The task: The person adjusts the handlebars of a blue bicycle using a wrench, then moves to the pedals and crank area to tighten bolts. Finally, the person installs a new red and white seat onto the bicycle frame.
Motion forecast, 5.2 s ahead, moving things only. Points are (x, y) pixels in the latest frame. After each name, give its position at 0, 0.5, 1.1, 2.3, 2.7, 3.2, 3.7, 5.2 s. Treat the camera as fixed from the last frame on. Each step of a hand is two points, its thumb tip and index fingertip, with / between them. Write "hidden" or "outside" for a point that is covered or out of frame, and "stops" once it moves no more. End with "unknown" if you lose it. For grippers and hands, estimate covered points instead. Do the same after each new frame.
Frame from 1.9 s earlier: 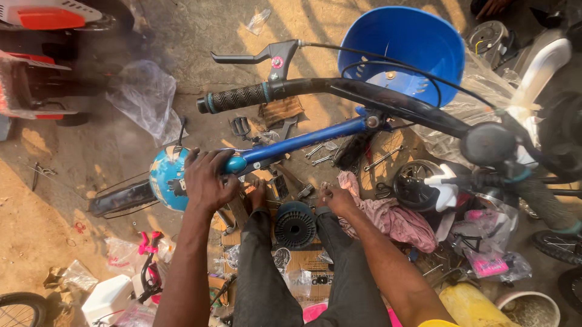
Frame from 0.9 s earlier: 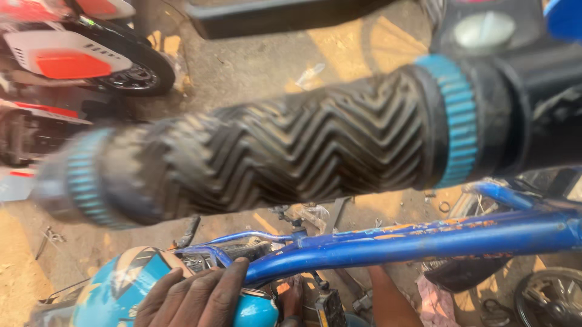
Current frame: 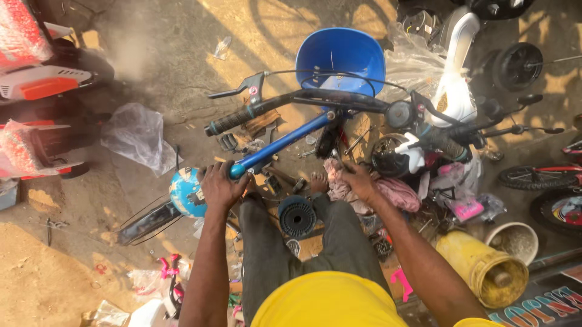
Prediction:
blue bicycle with basket: (286, 141) (270, 140) (272, 140) (268, 144) (279, 140) stops
silver wrench: (344, 166) (334, 176) (359, 134) (313, 128) (349, 121) (341, 122) (334, 140) (336, 123)
left hand: (249, 176)/(234, 165) (225, 131)/(208, 120) (248, 113)/(240, 112) (247, 108)/(241, 110) (249, 111)/(246, 108) (245, 113)/(250, 106) (242, 107)/(245, 106) (240, 109)/(241, 109)
right hand: (341, 176)/(337, 168) (331, 176)/(329, 172) (356, 129)/(359, 128) (319, 125)/(312, 124) (349, 123)/(353, 118) (337, 123)/(339, 123) (332, 139)/(329, 136) (338, 124)/(343, 118)

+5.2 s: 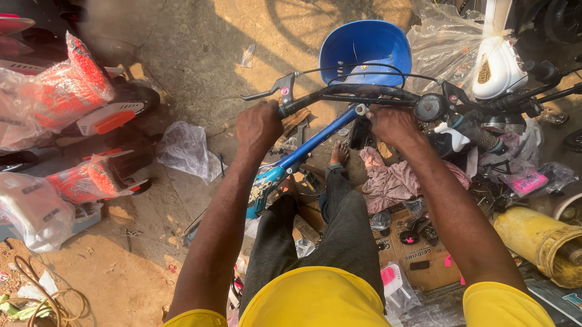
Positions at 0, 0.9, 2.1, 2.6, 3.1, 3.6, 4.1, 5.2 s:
blue bicycle with basket: (316, 140) (317, 140) (313, 139) (333, 139) (330, 156) (317, 172) (312, 169) (312, 167)
silver wrench: (367, 113) (363, 113) (351, 117) (499, 96) (462, 173) (435, 232) (432, 228) hidden
left hand: (273, 115)/(274, 115) (274, 113)/(272, 113) (268, 111)/(266, 113) (265, 110)/(265, 109) (279, 104)/(277, 105) (311, 99)/(306, 101) (307, 97)/(301, 98) (291, 98)/(283, 102)
right hand: (370, 114)/(374, 107) (362, 113)/(367, 114) (351, 115)/(347, 119) (501, 94)/(499, 91) (459, 173)/(459, 175) (429, 225)/(429, 222) (424, 223)/(423, 223) (403, 229)/(398, 226)

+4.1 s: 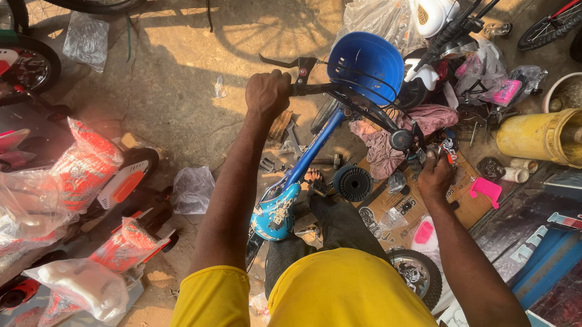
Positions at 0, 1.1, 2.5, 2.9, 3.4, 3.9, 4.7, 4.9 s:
blue bicycle with basket: (315, 148) (314, 147) (306, 145) (301, 154) (309, 149) (304, 151) (310, 153) (311, 152)
silver wrench: (437, 153) hidden (326, 117) (322, 125) (325, 123) (323, 129) (322, 142) (324, 141)
left hand: (285, 88)/(280, 92) (272, 96)/(267, 102) (258, 123)/(252, 125) (251, 129)/(247, 130) (249, 122)/(245, 125) (249, 130)/(246, 130) stops
right hand: (429, 151)/(428, 153) (415, 168)/(409, 168) (323, 125)/(322, 131) (307, 124)/(303, 122) (326, 128)/(321, 135) (316, 135)/(310, 140) (319, 146)/(311, 148) (328, 143)/(323, 143)

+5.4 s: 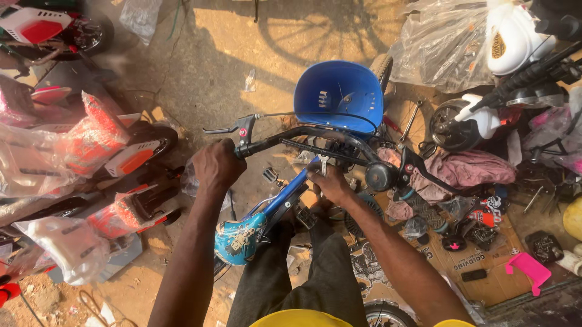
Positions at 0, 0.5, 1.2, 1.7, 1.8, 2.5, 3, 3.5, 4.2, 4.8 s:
blue bicycle with basket: (290, 189) (282, 197) (312, 198) (295, 204) (293, 204) (297, 210) (291, 203) (302, 181) (301, 182) (305, 186)
silver wrench: (323, 166) (313, 164) (422, 246) hidden hidden hidden hidden hidden hidden hidden
left hand: (236, 154)/(231, 155) (230, 153)/(227, 153) (285, 150)/(273, 151) (238, 187)/(234, 193) (248, 216)/(241, 214) (334, 125)/(317, 119) (224, 154)/(222, 161) (241, 128)/(240, 130) (242, 134)/(234, 137) (259, 154)/(250, 163)
right hand: (304, 174)/(303, 173) (296, 160)/(297, 172) (415, 244)/(411, 251) (412, 206)/(417, 212) (409, 166)/(422, 177) (307, 257)/(305, 249) (370, 260)/(387, 237) (400, 211)/(405, 216) (394, 209)/(411, 209) (408, 209)/(410, 198)

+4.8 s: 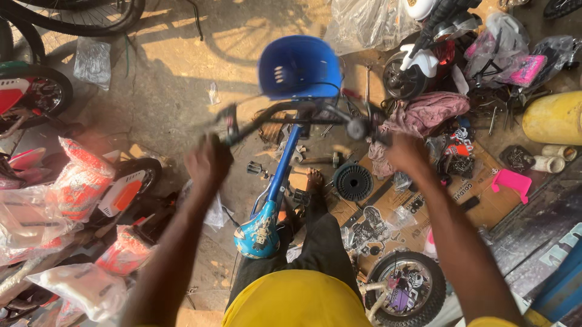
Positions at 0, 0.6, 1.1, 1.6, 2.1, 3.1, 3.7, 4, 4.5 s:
blue bicycle with basket: (286, 162) (275, 165) (263, 175) (249, 162) (258, 157) (230, 142) (221, 144) (229, 160) (229, 160)
silver wrench: hidden hidden (351, 161) (306, 102) (332, 88) (297, 71) (291, 77) (326, 105) (293, 158)
left hand: (232, 139)/(227, 149) (219, 174)/(216, 173) (165, 113)/(163, 117) (161, 188)/(135, 185) (207, 246)/(220, 240) (164, 218)/(173, 222) (276, 193)/(275, 195) (290, 197)/(290, 198) (240, 202)/(236, 203)
right hand: (376, 146)/(374, 136) (360, 119)/(380, 113) (337, 145)/(350, 125) (311, 124)/(309, 100) (331, 113)/(338, 98) (278, 87)/(291, 91) (287, 83)/(285, 98) (307, 111)/(304, 117) (288, 161)/(288, 161)

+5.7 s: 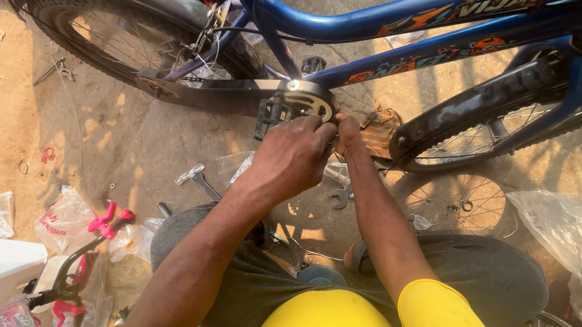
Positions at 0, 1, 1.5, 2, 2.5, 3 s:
red-handled pliers: hidden (465, 262) (462, 258) outside (324, 154) (319, 139)
left hand: (326, 146)/(327, 136) (370, 153)/(372, 142) (292, 152)/(292, 153) (296, 147)/(307, 127) (298, 147)/(308, 123) (318, 143)/(315, 136)
right hand: (331, 112)/(326, 104) (456, 255)/(460, 261) (432, 243)/(456, 268) outside (314, 151)/(312, 143) (304, 137)/(309, 124)

